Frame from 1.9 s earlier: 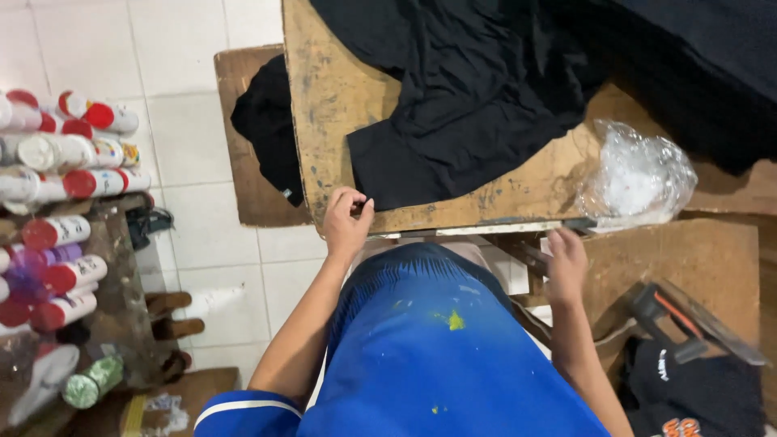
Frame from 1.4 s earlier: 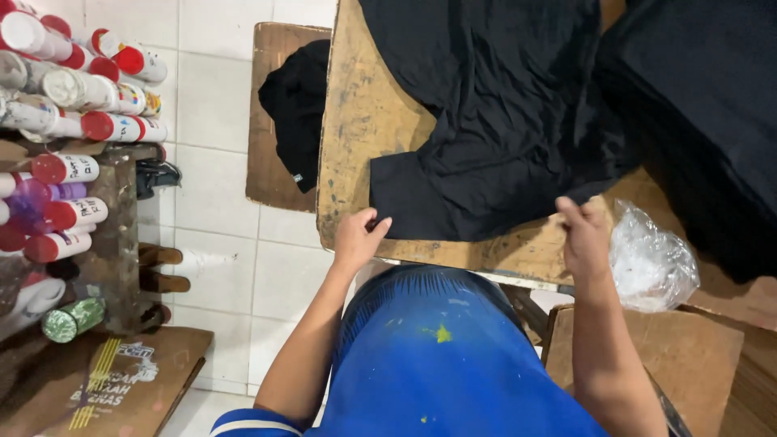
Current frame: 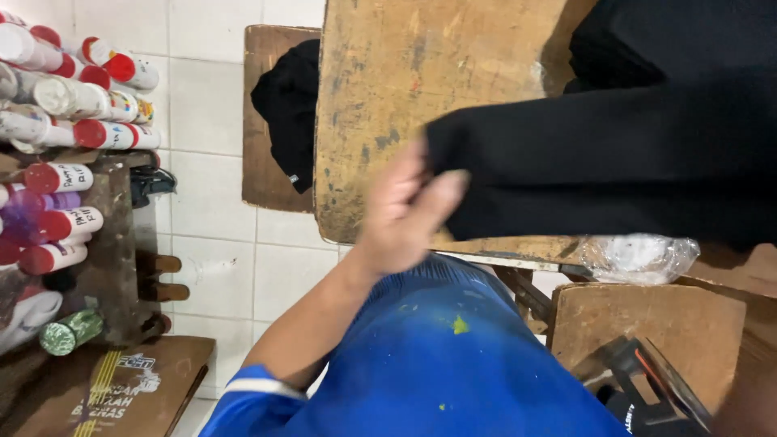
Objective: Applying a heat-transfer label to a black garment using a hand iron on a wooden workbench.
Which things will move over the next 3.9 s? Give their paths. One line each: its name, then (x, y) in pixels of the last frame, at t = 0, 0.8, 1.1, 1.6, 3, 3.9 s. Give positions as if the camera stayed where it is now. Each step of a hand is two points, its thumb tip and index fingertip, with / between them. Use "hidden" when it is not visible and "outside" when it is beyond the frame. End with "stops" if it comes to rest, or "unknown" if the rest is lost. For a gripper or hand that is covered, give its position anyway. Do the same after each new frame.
black T-shirt: (607, 164) (519, 165) (521, 167) (521, 164) (640, 133) (543, 155)
left hand: (447, 180)/(449, 131) (391, 195)/(383, 188) (406, 182)/(413, 175) (394, 173)/(391, 168) (593, 140)/(603, 149) (401, 193)/(391, 169)
right hand: (690, 127)/(750, 167) (528, 167)/(534, 159) (545, 152)/(549, 142) (528, 162)/(536, 142) unknown

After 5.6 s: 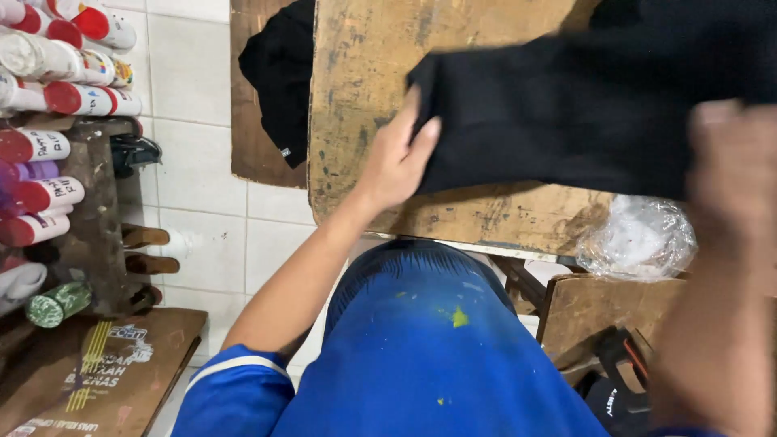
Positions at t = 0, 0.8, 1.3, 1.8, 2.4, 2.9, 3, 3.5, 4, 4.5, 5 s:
black T-shirt: (595, 115) (540, 134) (543, 134) (543, 134) (543, 129) (542, 128) (543, 126) (545, 131) (554, 135) stops
left hand: (437, 124)/(423, 87) (390, 185)/(384, 153) (418, 213)/(426, 176) (377, 162)/(378, 131) (420, 140)/(404, 139) (386, 136)/(393, 125) (390, 138)/(391, 125) (372, 152)/(370, 140) (425, 196)/(427, 156) (395, 193)/(383, 181) (381, 211)/(378, 221)

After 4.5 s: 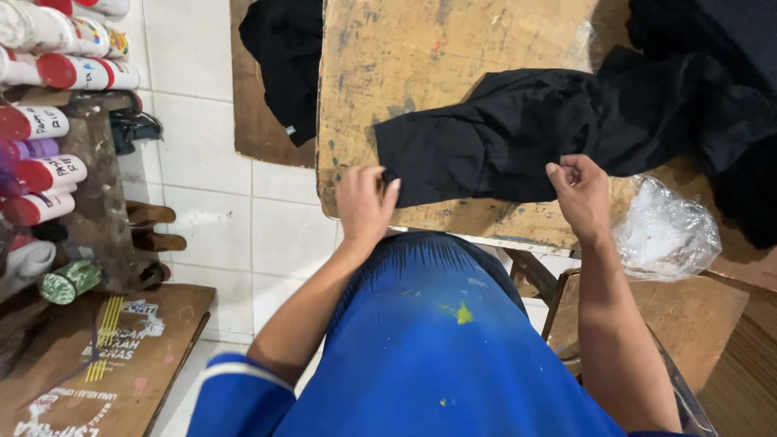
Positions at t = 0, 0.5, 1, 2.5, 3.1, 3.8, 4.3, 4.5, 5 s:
black T-shirt: (577, 127) (573, 127) (572, 127) (561, 126) stops
left hand: (403, 187)/(390, 174) (388, 206)/(385, 217) (417, 200)/(427, 175) (405, 198)/(408, 155) (389, 206)/(380, 161) (361, 172)/(365, 151) (371, 137)/(361, 137) (369, 138)/(359, 137) (392, 192)/(384, 141)
right hand: (550, 166)/(557, 169) (570, 174)/(580, 187) (542, 196)/(565, 181) (412, 193)/(420, 149) (399, 200)/(391, 161) (395, 204)/(392, 165) (396, 203)/(394, 163) (397, 202)/(395, 162) (405, 195)/(422, 148)

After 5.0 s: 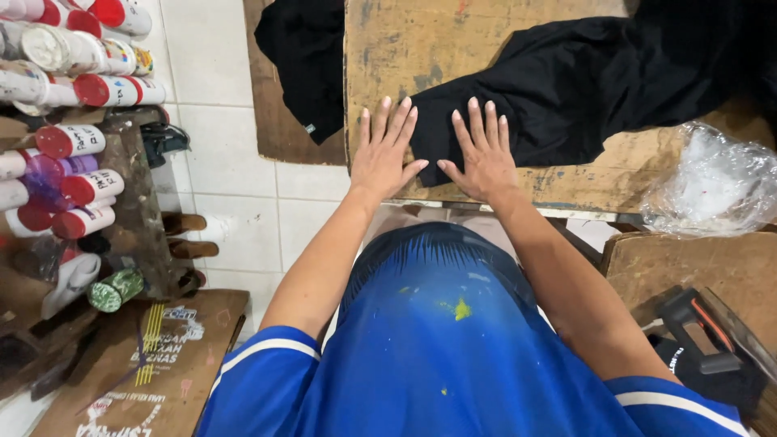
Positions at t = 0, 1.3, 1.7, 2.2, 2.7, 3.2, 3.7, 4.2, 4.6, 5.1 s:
heat-transfer label with white lettering: hidden hidden hidden (618, 220) (495, 182) (465, 146) (452, 141) stops
left hand: (427, 162)/(415, 109) (456, 223)/(440, 211) (471, 237)/(451, 224) (556, 228)/(556, 193) (480, 199)/(476, 193) (465, 173)/(461, 169) (439, 179)/(432, 165) (455, 176)/(437, 131) stops
right hand: (440, 165)/(455, 113) (694, 192)/(690, 192) (690, 201)/(688, 196) (633, 224)/(627, 206) (498, 194)/(503, 191) (464, 158)/(474, 141) (455, 143)/(456, 136) stops

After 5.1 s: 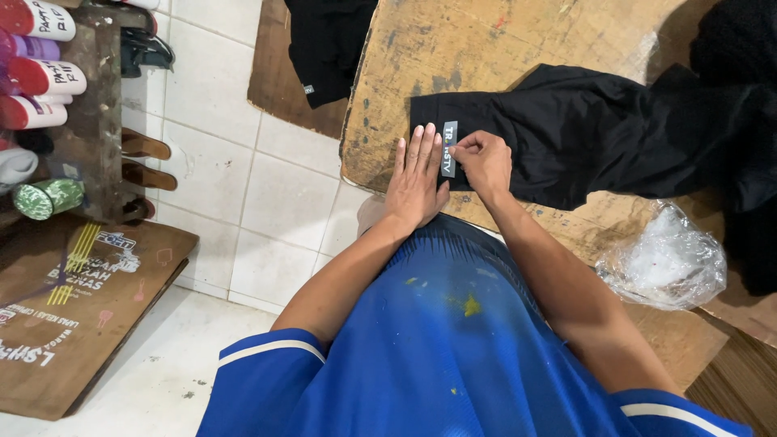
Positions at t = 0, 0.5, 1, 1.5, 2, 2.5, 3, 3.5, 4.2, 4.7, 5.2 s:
left hand: (448, 185)/(440, 135) (449, 185)/(441, 135) (439, 185)/(445, 146) (437, 207)/(447, 172) (439, 208)/(448, 173) (415, 195)/(413, 163) (400, 175)/(395, 143) (402, 180)/(398, 149) (419, 188)/(425, 157) (428, 182)/(444, 149) (426, 182)/(445, 149)
right hand: (455, 152)/(458, 150) (452, 152)/(455, 150) (453, 152)/(456, 150) (458, 159)/(466, 151) (464, 191)/(453, 166) stops

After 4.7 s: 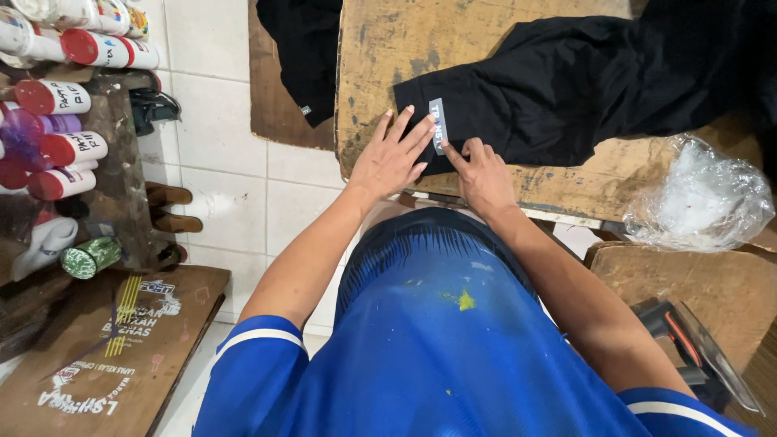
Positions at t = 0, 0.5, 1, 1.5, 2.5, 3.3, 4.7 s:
hand iron: (692, 348) (692, 348) (692, 348) (692, 348) (735, 329) (474, 189) (458, 141)
right hand: (464, 168)/(445, 147) (465, 168)/(445, 146) (465, 170)/(445, 146) (519, 221)/(519, 193) (729, 326)/(733, 330) (471, 195)/(498, 194) (464, 139)/(496, 148)

